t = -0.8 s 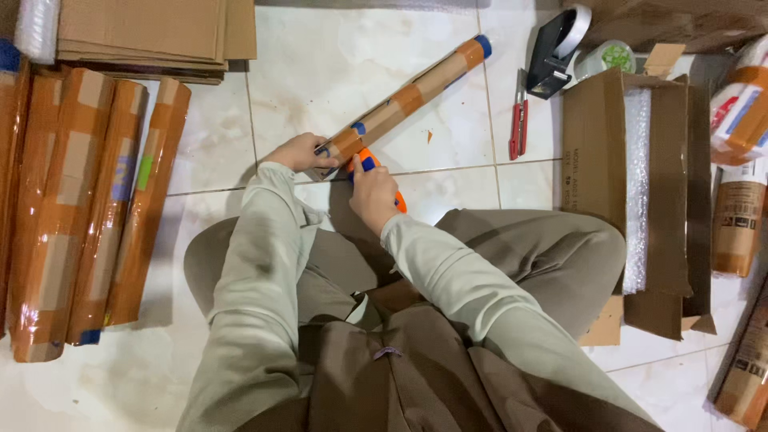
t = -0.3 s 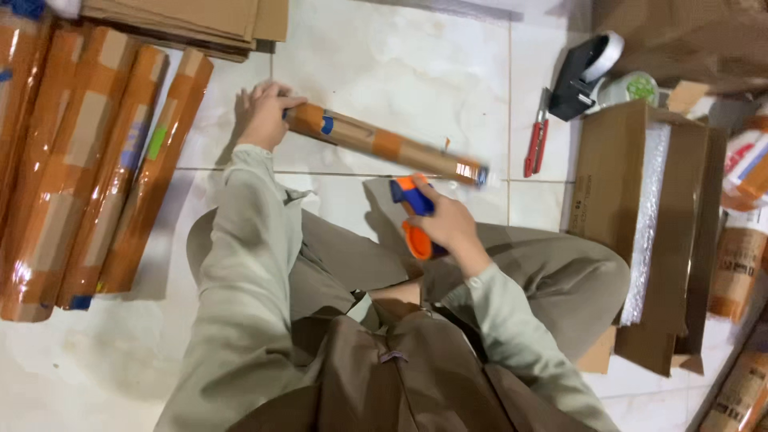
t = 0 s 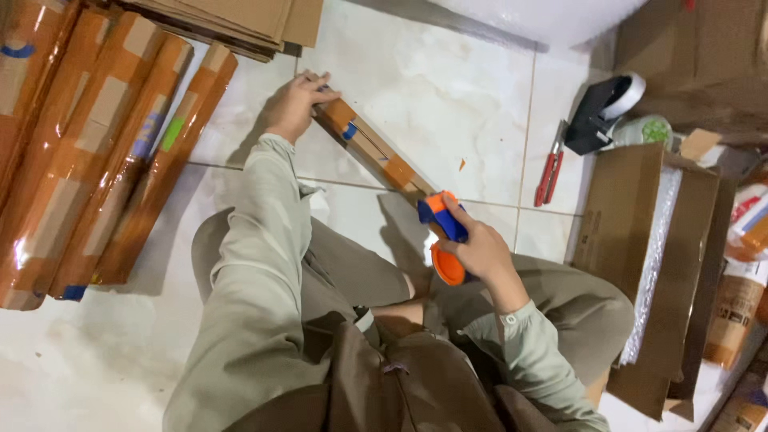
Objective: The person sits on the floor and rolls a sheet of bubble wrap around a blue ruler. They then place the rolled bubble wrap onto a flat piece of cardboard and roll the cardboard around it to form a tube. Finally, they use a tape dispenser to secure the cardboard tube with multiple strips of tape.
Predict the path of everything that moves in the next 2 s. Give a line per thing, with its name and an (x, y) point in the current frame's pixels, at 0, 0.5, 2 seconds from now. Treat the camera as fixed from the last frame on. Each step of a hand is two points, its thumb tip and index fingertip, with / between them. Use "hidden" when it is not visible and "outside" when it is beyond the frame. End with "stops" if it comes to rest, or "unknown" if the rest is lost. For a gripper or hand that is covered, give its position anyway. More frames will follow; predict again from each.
taped cardboard tube with blue ends: (385, 161) (383, 154) (388, 142)
orange and blue tape dispenser: (446, 235) (366, 101) (464, 221)
left hand: (297, 106)/(338, 95) (314, 93)/(351, 74) (400, 194)/(426, 167)
right hand: (441, 243)/(443, 195) (358, 115)/(354, 73) (464, 243)/(457, 207)

